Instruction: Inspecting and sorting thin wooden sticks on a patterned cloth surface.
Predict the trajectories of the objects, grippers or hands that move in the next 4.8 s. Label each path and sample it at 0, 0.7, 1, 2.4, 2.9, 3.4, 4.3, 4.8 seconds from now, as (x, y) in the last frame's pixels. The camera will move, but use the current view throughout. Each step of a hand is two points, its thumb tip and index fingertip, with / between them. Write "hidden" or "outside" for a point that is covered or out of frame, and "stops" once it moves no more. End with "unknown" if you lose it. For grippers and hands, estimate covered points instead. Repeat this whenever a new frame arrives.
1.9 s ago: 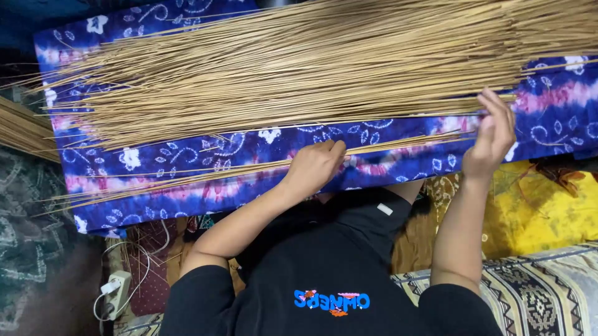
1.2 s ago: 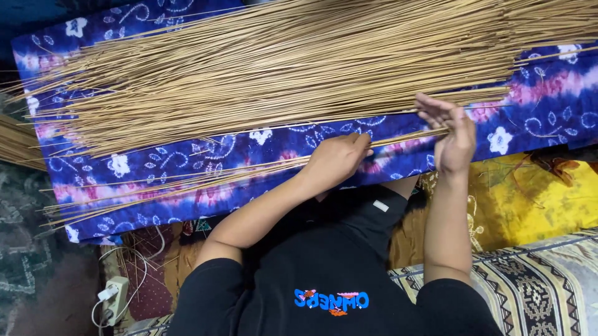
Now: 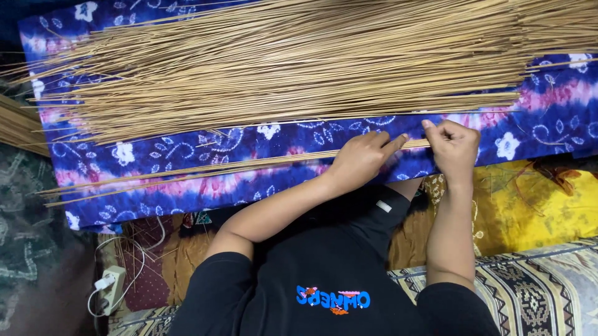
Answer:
small bundle of thin wooden sticks: (260, 163) (260, 167) (269, 160) (275, 158) stops
single thin wooden stick: hidden hidden hidden hidden hidden (261, 76) (275, 78) (277, 87)
left hand: (387, 149)/(404, 138) (319, 161)/(320, 162) (329, 157)/(331, 154) (292, 112)/(291, 112) (289, 101)/(287, 101) (259, 82)/(263, 75) (256, 81)/(262, 74) (271, 87)/(278, 82)
right hand: (423, 122)/(427, 142) (460, 115)/(461, 113) (377, 153)/(375, 146) (320, 109)/(321, 101) (321, 96)/(325, 93) (328, 93)/(326, 90) (362, 57)/(348, 63) (343, 73)/(329, 76)

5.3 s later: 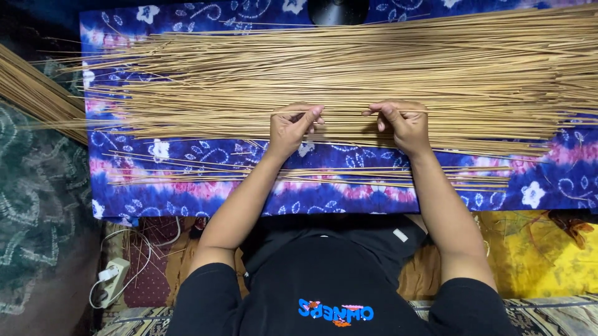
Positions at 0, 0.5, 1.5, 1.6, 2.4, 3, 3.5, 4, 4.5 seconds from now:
single thin wooden stick: (320, 111) (318, 109) (315, 104) (315, 105) (312, 98) (313, 92) (313, 100) stops
left hand: (320, 109)/(323, 107) (310, 105)/(317, 104) (302, 98)/(311, 99) (304, 101)/(313, 103) (283, 91)/(297, 94) (283, 91)/(292, 88) (302, 98)/(308, 98) (298, 96)/(300, 113) (300, 98)/(302, 111)
right hand: (383, 106)/(371, 108) (402, 101)/(387, 106) (400, 101)/(387, 102) (402, 99)/(388, 102) (413, 92)/(397, 95) (427, 85)/(411, 84) (413, 97)/(405, 87) (416, 94)/(405, 90) (397, 104)/(389, 98)

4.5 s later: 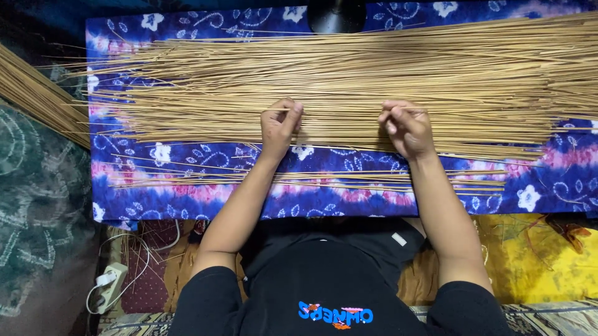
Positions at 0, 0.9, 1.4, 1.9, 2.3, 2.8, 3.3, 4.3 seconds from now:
left hand: (301, 104)/(302, 116) (292, 101)/(294, 121) (288, 102)/(291, 122) (287, 102)/(292, 121) (286, 101)/(293, 119) stops
right hand: (395, 110)/(387, 104) (409, 101)/(403, 115) (413, 101)/(399, 99) (416, 100)/(400, 110) (414, 97)/(398, 102) (412, 101)/(401, 90) (412, 99)/(400, 113) (412, 100)/(399, 95)

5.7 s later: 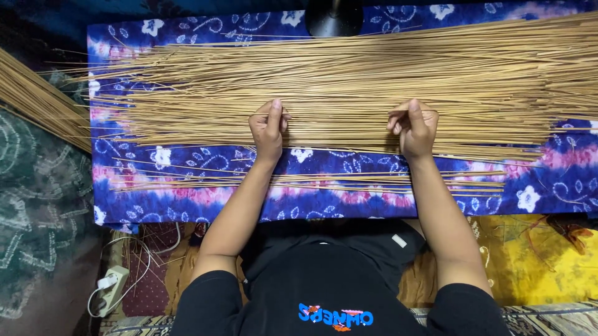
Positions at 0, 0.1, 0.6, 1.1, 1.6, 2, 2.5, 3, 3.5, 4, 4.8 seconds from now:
left hand: (278, 100)/(291, 118) (277, 100)/(289, 118) (277, 101)/(290, 119) (277, 101)/(288, 119) (276, 101)/(287, 119) (276, 100)/(287, 120) (276, 101)/(288, 118) (283, 105)/(292, 120) (270, 97)/(287, 114) (279, 99)/(290, 115) (294, 107)/(301, 122)
right hand: (413, 100)/(391, 110) (409, 103)/(391, 99) (407, 101)/(394, 100) (414, 102)/(401, 94) (413, 98)/(398, 103) (411, 98)/(398, 101) (407, 106)/(397, 101) (408, 103)/(395, 102) (414, 102)/(400, 100) (427, 99)/(409, 101) (415, 105)/(398, 106)

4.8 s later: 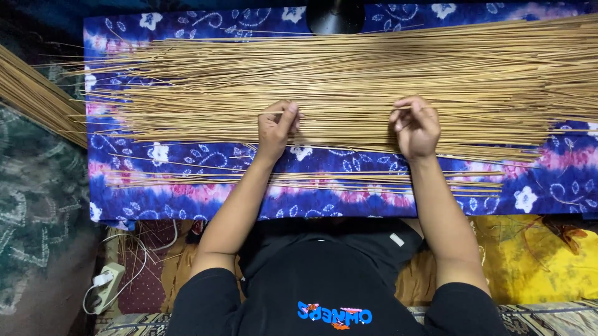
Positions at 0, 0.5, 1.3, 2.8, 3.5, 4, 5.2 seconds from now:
single thin wooden stick: (310, 110) (310, 114) (309, 113) (314, 179) (317, 175) hidden hidden
left hand: (295, 104)/(302, 119) (299, 108)/(305, 124) (287, 106)/(290, 121) (265, 203)/(281, 234) (312, 188)/(311, 178) (328, 141)/(328, 122) (317, 126)/(315, 125)
right hand: (416, 103)/(399, 105) (413, 104)/(393, 107) (438, 96)/(408, 102) (412, 189)/(399, 188) (409, 189)/(408, 179) (367, 126)/(368, 116) (358, 127)/(358, 126)

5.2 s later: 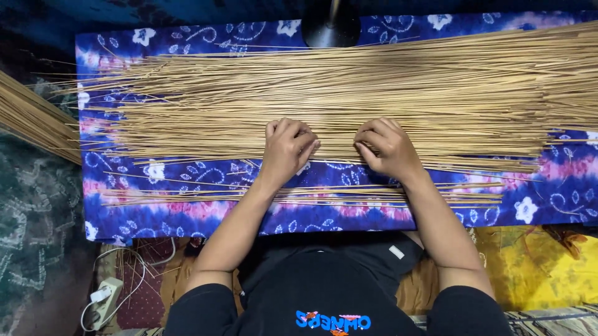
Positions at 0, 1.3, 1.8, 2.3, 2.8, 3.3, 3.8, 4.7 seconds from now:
single thin wooden stick: hidden (311, 131) (309, 132) (308, 127) (307, 119) stops
left hand: (316, 143)/(314, 142) (291, 134)/(302, 129) (300, 130)/(305, 125) (294, 125)/(299, 122) (282, 117)/(286, 116) (274, 115)/(279, 114) (277, 118)/(282, 116) (271, 115)/(277, 115)
right hand: (357, 143)/(357, 141) (420, 117)/(402, 115) (389, 128)/(374, 125) (390, 124)/(376, 122) (402, 117)/(386, 116) (408, 115)/(391, 113) (413, 111)/(399, 107) (420, 110)/(409, 107)

